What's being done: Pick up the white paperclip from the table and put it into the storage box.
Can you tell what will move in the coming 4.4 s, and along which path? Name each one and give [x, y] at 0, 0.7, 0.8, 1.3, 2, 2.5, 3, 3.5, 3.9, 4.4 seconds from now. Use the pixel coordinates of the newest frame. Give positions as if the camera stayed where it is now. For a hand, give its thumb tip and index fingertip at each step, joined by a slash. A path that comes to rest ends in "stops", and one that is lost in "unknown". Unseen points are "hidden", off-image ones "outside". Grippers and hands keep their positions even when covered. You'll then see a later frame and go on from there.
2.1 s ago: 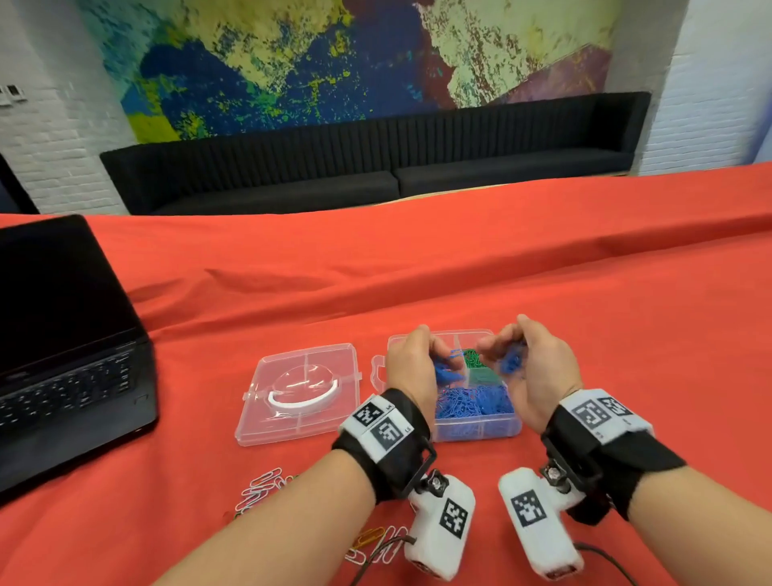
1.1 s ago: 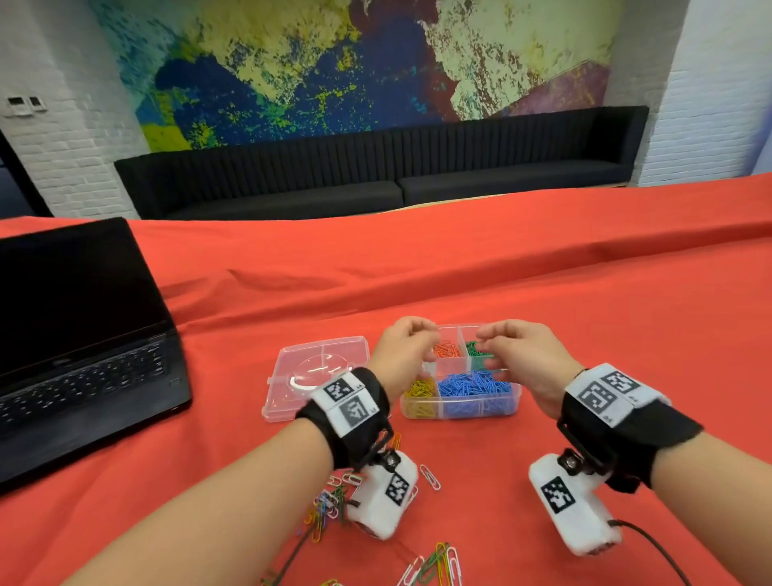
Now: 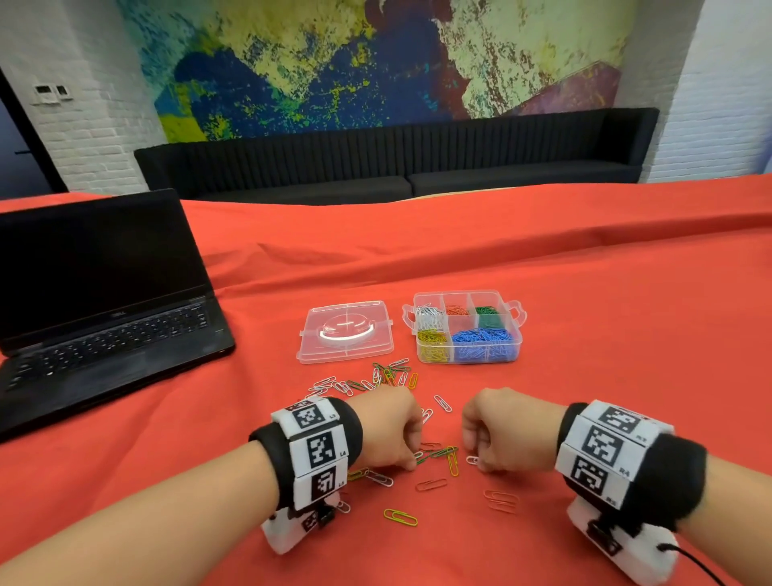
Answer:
bunch of white paperclips: hidden hidden hidden [336, 426] hidden hidden hidden hidden hidden [303, 350]
bunch of white paperclips: [473, 460] [437, 414] [442, 414] [452, 379] [448, 389] [445, 395] [434, 379] [423, 363] hidden hidden
left hand: [418, 459]/[416, 446] [377, 444]/[379, 445] [386, 470]/[392, 455] [352, 404]/[366, 431] [361, 452]/[352, 452] [313, 333]/[301, 349] [331, 390]/[327, 377] [308, 371]/[300, 384] [317, 387]/[305, 389] [307, 352]/[293, 359]
right hand: [481, 459]/[466, 453] [443, 410]/[451, 402] [453, 408]/[461, 412] [456, 360]/[444, 368] [427, 422]/[433, 425] [432, 387]/[434, 386] [427, 435]/[438, 431] [412, 351]/[406, 355] [335, 389]/[355, 384] [346, 394]/[355, 389]

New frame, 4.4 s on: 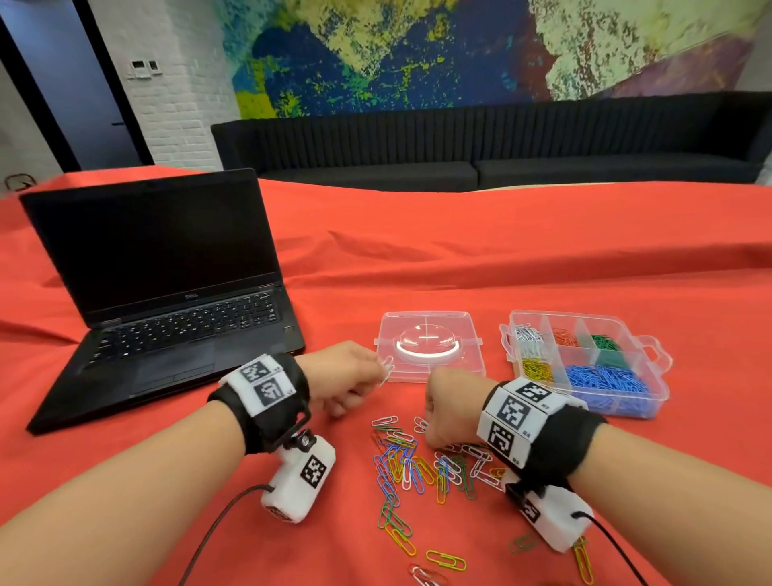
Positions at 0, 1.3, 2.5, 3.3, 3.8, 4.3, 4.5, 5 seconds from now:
bunch of white paperclips: [386, 370] [353, 373] hidden hidden hidden [412, 461] [413, 461] [421, 433]
bunch of white paperclips: hidden [539, 420] hidden [567, 442] [561, 475] [554, 514] [551, 532] hidden
left hand: [389, 372]/[375, 381] [372, 354]/[376, 364] [453, 473]/[444, 467] [452, 411]/[430, 436] [438, 459]/[428, 465] [417, 449]/[404, 456] [418, 460]/[408, 467] [421, 432]/[402, 438]
right hand: [431, 429]/[442, 423] [513, 408]/[498, 412] [495, 489]/[477, 461] [557, 426]/[549, 428] [479, 581]/outside outside [525, 517]/[518, 515] [425, 480]/[440, 485]

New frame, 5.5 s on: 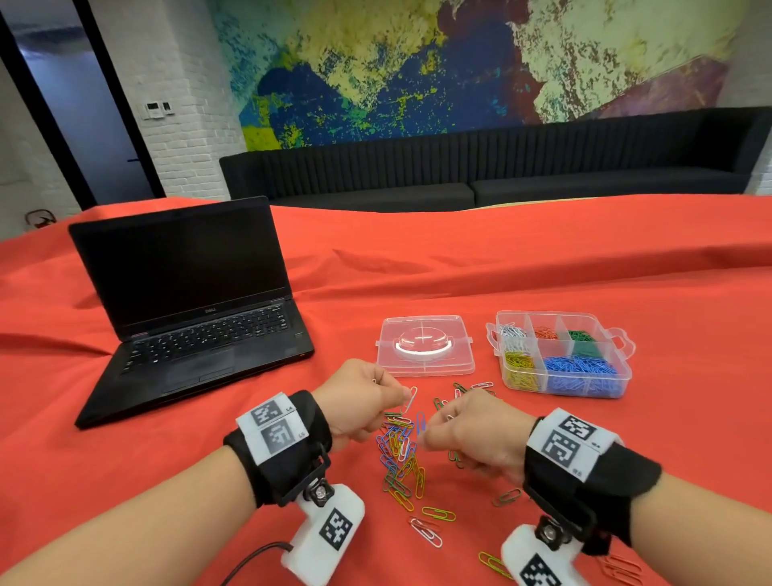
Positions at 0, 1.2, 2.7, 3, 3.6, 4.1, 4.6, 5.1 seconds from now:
bunch of white paperclips: [410, 398] hidden hidden hidden hidden [397, 357] [402, 369] [407, 381]
bunch of white paperclips: hidden [496, 399] hidden hidden hidden [552, 366] [554, 373] [555, 380]
left hand: [412, 394]/[397, 399] [403, 446]/[401, 441] [408, 407]/[411, 410] [404, 412]/[400, 419] [400, 420]/[395, 427] [410, 339]/[410, 346] [454, 398]/[447, 401] [429, 369]/[429, 371]
right hand: [413, 443]/[430, 444] [486, 384]/[484, 390] [487, 407]/[481, 421] [456, 405]/[475, 410] [488, 405]/[496, 407] [550, 351]/[540, 354] [521, 405]/[513, 413] [514, 389]/[509, 392]

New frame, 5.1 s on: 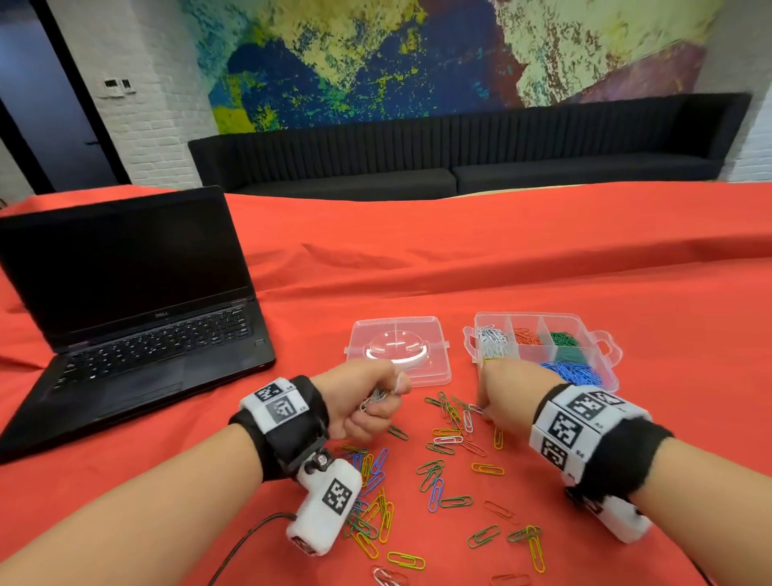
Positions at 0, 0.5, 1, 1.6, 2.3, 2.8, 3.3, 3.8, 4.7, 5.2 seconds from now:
bunch of white paperclips: [374, 400] hidden hidden [358, 400] hidden hidden hidden hidden hidden [497, 306]
bunch of white paperclips: [537, 399] [539, 405] hidden hidden [518, 487] hidden hidden hidden hidden hidden
white paperclip: [387, 579] [387, 579] [387, 579] [393, 584] outside [390, 575] outside [405, 585] hidden hidden
left hand: [400, 385]/[398, 389] [446, 433]/[437, 429] [450, 433]/[443, 423] [379, 386]/[371, 394] [400, 580]/[394, 563] [380, 572]/[375, 546] [374, 480]/[367, 483] outside/[395, 574] [497, 318]/[491, 330] [496, 265]/[497, 285]
right hand: [493, 402]/[488, 403] [512, 395]/[516, 395] [483, 399]/[474, 404] [479, 409]/[485, 401] [485, 460]/[489, 472] [470, 528]/[455, 554] [494, 513]/[473, 540] [488, 501]/[467, 524] [579, 355]/[549, 364] [566, 300]/[548, 305]

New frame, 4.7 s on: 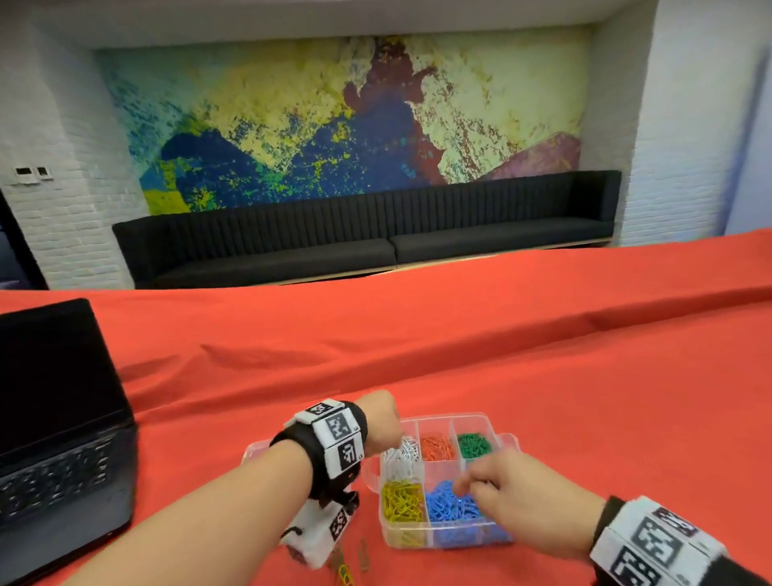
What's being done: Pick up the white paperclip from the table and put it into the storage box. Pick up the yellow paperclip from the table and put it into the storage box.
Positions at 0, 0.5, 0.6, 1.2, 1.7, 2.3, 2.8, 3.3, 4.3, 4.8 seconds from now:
bunch of white paperclips: hidden hidden hidden [482, 409] [418, 418] hidden hidden hidden hidden hidden
left hand: [397, 432]/[393, 446] [394, 368]/[392, 396] [391, 365]/[399, 395] [391, 413]/[400, 410] [379, 452]/[384, 448] [337, 534]/[356, 523] outside outside/[258, 585] outside outside
right hand: [476, 481]/[448, 494] [467, 403]/[449, 411] [469, 405]/[452, 412] [468, 394]/[458, 388] [412, 377]/[391, 387] [392, 423]/[377, 426] outside outside outside outside

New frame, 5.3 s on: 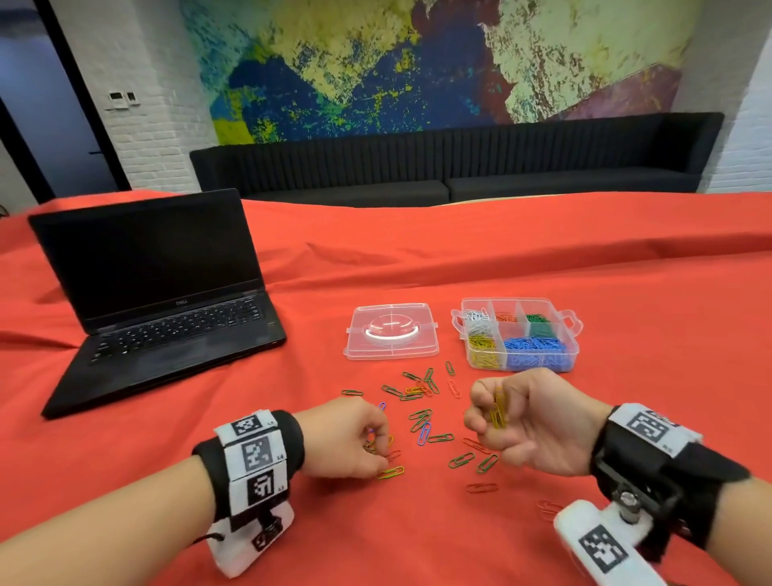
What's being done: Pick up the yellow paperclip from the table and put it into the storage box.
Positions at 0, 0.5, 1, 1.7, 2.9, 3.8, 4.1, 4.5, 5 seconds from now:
bunch of yellow paperclips: [497, 410] [444, 430] [401, 447] [421, 409] hidden hidden [384, 434] [409, 391] [494, 340]
left hand: [388, 460]/[381, 457] [360, 424]/[361, 434] [369, 418]/[348, 435] [347, 422]/[345, 433] [358, 398]/[358, 399] [369, 395]/[361, 398] [365, 407]/[364, 392] [373, 410]/[371, 407] [367, 405]/[364, 405]
right hand: [517, 418]/[493, 401] [421, 430]/[398, 438] [410, 436]/[417, 443] [402, 391]/[406, 392] [412, 377]/[410, 384] [397, 394]/[400, 395] [387, 423]/[384, 419] [415, 397]/[421, 404] [488, 335]/[496, 341]

